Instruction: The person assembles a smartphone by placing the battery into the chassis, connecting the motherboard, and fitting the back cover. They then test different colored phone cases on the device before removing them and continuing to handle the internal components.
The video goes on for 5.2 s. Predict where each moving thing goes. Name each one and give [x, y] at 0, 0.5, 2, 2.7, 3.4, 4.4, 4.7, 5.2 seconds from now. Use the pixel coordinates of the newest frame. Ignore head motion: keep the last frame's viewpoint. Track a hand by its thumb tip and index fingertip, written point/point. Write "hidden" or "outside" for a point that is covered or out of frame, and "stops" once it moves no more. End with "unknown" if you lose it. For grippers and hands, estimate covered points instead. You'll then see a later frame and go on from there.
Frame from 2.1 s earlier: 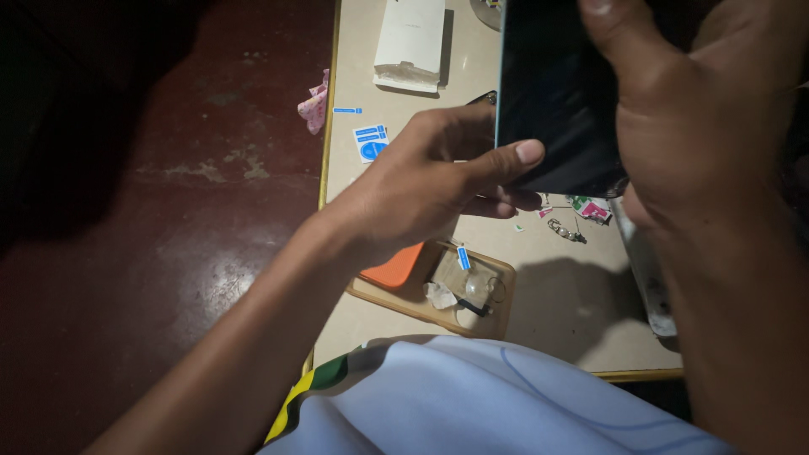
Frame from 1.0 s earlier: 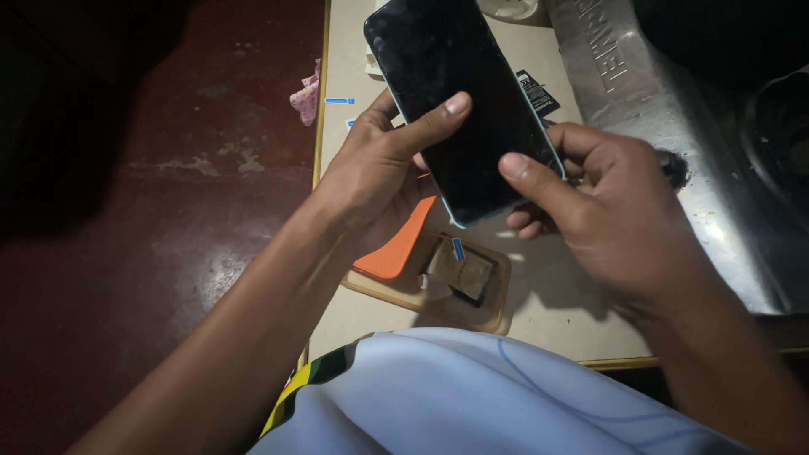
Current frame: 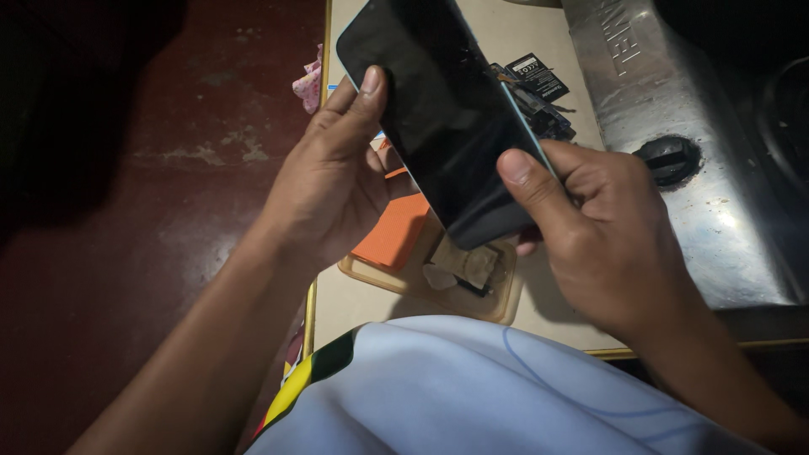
light blue smartphone: [445, 114] [447, 144] [479, 213] [586, 134] [614, 151] [613, 132] [612, 127] [560, 117]
orange phone case: [394, 221] [394, 221] [394, 221] [399, 200] [441, 135] [401, 128] stops
small blue sticker strip: [464, 238] [464, 238] [464, 238] [464, 238] [464, 238] [469, 237] [471, 237] [480, 214]
left hand: [374, 75]/[412, 81] [369, 64]/[403, 96] [461, 120]/[471, 121] [371, 191]/[356, 180] [430, 126]/[419, 99] [458, 248]/[480, 225] [468, 221]/[479, 220] [472, 228]/[481, 217]
right hand: [507, 160]/[503, 218] [521, 148]/[497, 186] [515, 248]/[494, 237] [622, 169]/[585, 164] [643, 182]/[611, 173] [647, 159]/[609, 155] [644, 157]/[608, 155] [581, 156]/[551, 146]

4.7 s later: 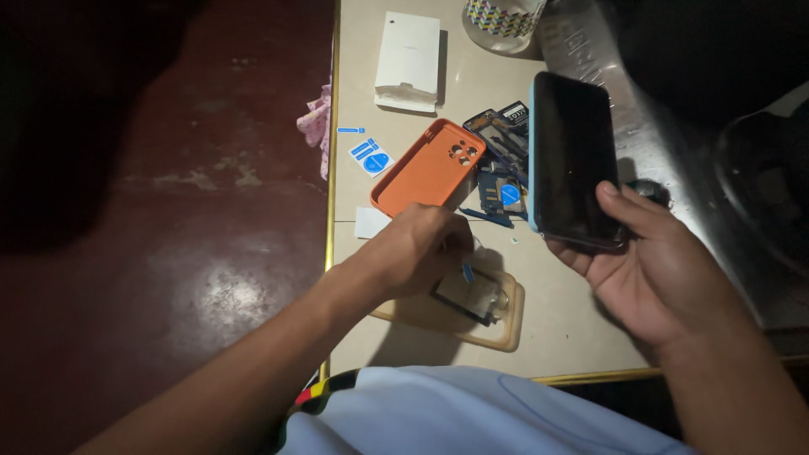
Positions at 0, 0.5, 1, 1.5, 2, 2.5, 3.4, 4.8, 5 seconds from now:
light blue smartphone: [575, 159] [533, 155] [465, 193] [539, 154] [503, 160] [525, 154] [527, 152] [535, 149] [505, 159]
translucent yellowish phone case: [445, 301] [445, 301] [445, 301] [445, 301] [445, 301] [445, 301] [445, 301] [431, 246] [443, 216]
clear suction cup: [490, 301] [490, 301] [490, 301] [490, 301] [482, 287] [474, 274] [382, 195] hidden hidden
small blue sticker strip: [468, 270] [472, 249] hidden hidden hidden hidden [416, 225] hidden hidden
left hand: [458, 253]/[468, 250] [463, 259]/[470, 247] [465, 254]/[462, 233] [428, 225]/[431, 204] [483, 304]/[488, 274] [481, 268]/[485, 270] [391, 205]/[379, 167] [421, 207]/[427, 207] [422, 192]/[426, 175]
right hand: [607, 184]/[574, 182] [557, 189]/[528, 180] [505, 217]/[473, 196] [575, 186]/[545, 173] [540, 189]/[509, 177] [564, 181]/[530, 170] [566, 174]/[536, 172] [568, 177]/[538, 159] [534, 185]/[514, 165]

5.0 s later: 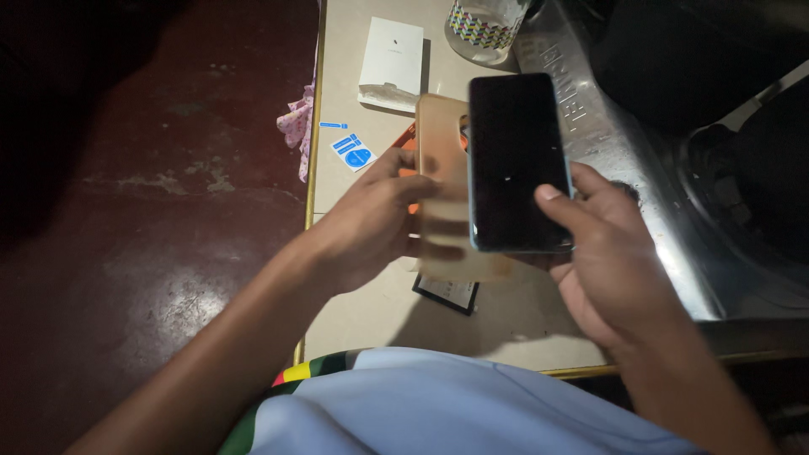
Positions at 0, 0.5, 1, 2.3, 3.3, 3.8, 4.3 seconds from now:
light blue smartphone: [518, 162] [481, 172] [481, 179] [487, 232] [491, 240] stops
translucent yellowish phone case: [455, 192] [451, 181] [466, 185] [475, 233] [483, 239] stops
left hand: [434, 181]/[439, 168] [457, 160]/[443, 134] [460, 157]/[457, 137] [485, 186]/[496, 192] [483, 182]/[500, 211] [481, 175]/[497, 204] [488, 185]/[504, 189]
right hand: [543, 188]/[526, 169] [512, 222]/[526, 149] [511, 237]/[528, 162] [523, 142]/[525, 134] [546, 129]/[522, 145] [551, 142]/[530, 155] [544, 155]/[532, 165]

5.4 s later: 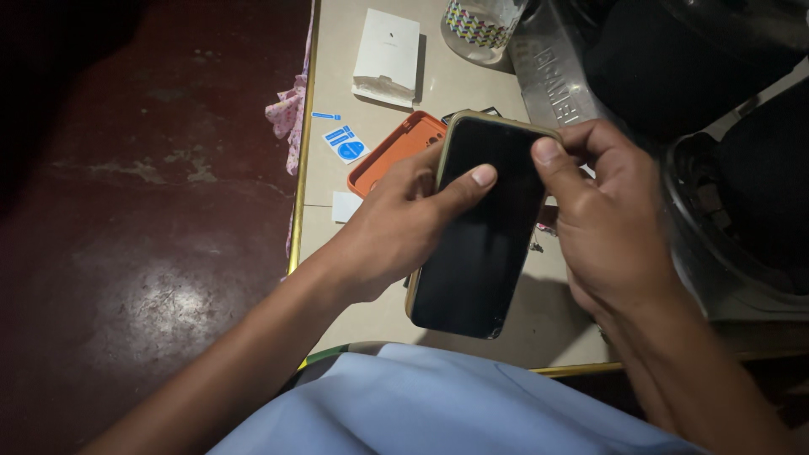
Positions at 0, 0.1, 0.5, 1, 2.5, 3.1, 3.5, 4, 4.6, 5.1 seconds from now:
light blue smartphone: [480, 225] [477, 224] [472, 218] [466, 246] [427, 142] [414, 132] [410, 140] [416, 166] [420, 175] [416, 157]
translucent yellowish phone case: [479, 224] [476, 223] [471, 217] [465, 244] [427, 142] [416, 132] [413, 142] [419, 171] [421, 179] [417, 158]
left hand: [488, 173]/[498, 168] [486, 165]/[497, 159] [482, 163]/[496, 163] [476, 153]/[487, 158] [418, 98]/[406, 81] [377, 81]/[387, 71] [387, 94]/[393, 88] [403, 100]/[432, 130] [407, 116]/[443, 136] [407, 91]/[416, 100]
right hand: [540, 140]/[530, 151] [536, 140]/[524, 150] [532, 151]/[515, 144] [517, 157]/[507, 163] [477, 186]/[471, 191] [482, 180]/[467, 179] [473, 184]/[460, 189] [498, 186]/[457, 211] [479, 221]/[467, 164] [479, 212]/[459, 227]

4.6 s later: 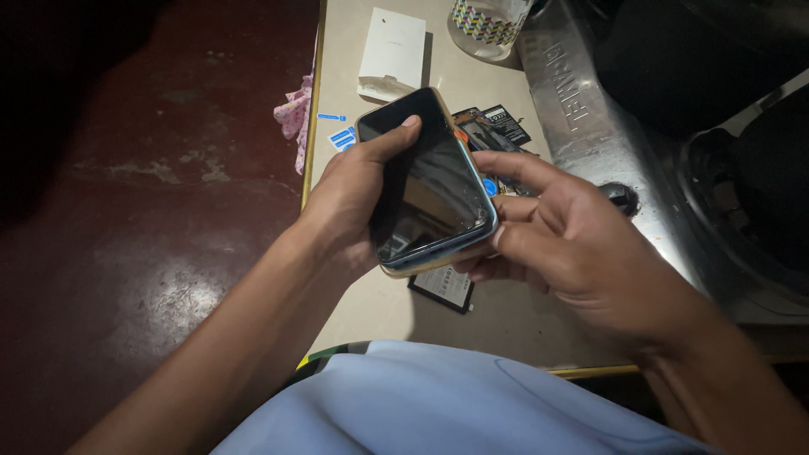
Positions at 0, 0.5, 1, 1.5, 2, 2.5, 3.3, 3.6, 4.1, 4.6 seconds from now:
light blue smartphone: [425, 178] [420, 161] [425, 147] [477, 148] [568, 124] [577, 142] [560, 151] [552, 158] [523, 176] [550, 186]
translucent yellowish phone case: [426, 182] [422, 162] [425, 147] [477, 148] [568, 124] [577, 142] [560, 151] [552, 158] [523, 176] [550, 186]
left hand: [412, 120]/[447, 140] [411, 96]/[420, 105] [435, 104]/[406, 84] [460, 169]/[457, 207] [489, 191]/[471, 178] [499, 175]/[490, 148] [465, 175]/[470, 174] [474, 197]/[458, 226] [483, 231]/[434, 284] [539, 263]/[515, 253]
right hand: [484, 224]/[471, 167] [484, 214]/[464, 230] [474, 227]/[459, 239] [511, 191]/[480, 211] [526, 195]/[508, 185] [536, 191]/[517, 173] [529, 180]/[516, 168] [536, 181]/[516, 172] [517, 191]/[496, 177] [589, 140]/[511, 168]

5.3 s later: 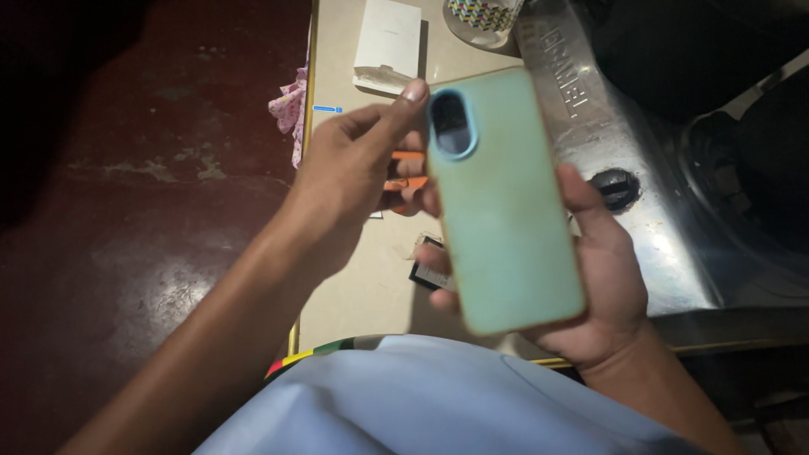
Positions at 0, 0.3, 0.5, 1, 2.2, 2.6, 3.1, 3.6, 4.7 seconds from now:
light blue smartphone: [506, 202] [496, 221] [499, 226] [500, 225] [440, 209] [560, 242] [528, 262] [516, 259] [505, 270]
translucent yellowish phone case: [506, 202] [496, 221] [499, 226] [500, 225] [440, 209] [560, 242] [528, 262] [516, 259] [505, 270]
black phone battery with grey label: [431, 267] [431, 267] [431, 267] [431, 267] [431, 267] [431, 267] [453, 255] [431, 227] [469, 168]
left hand: [417, 89]/[430, 140] [418, 100]/[435, 141] [421, 106]/[438, 150] [424, 125]/[454, 163] [433, 195]/[441, 181] [412, 226]/[404, 208] [434, 286]/[440, 227] [436, 233]/[414, 223] [427, 161]/[446, 166]
right hand: [573, 161]/[455, 162] [559, 178]/[451, 182] [555, 180]/[453, 184] [548, 193]/[456, 198] [471, 256]/[463, 197] [574, 274]/[573, 234] [547, 284]/[550, 249] [531, 288]/[561, 256] [511, 163]/[500, 171]

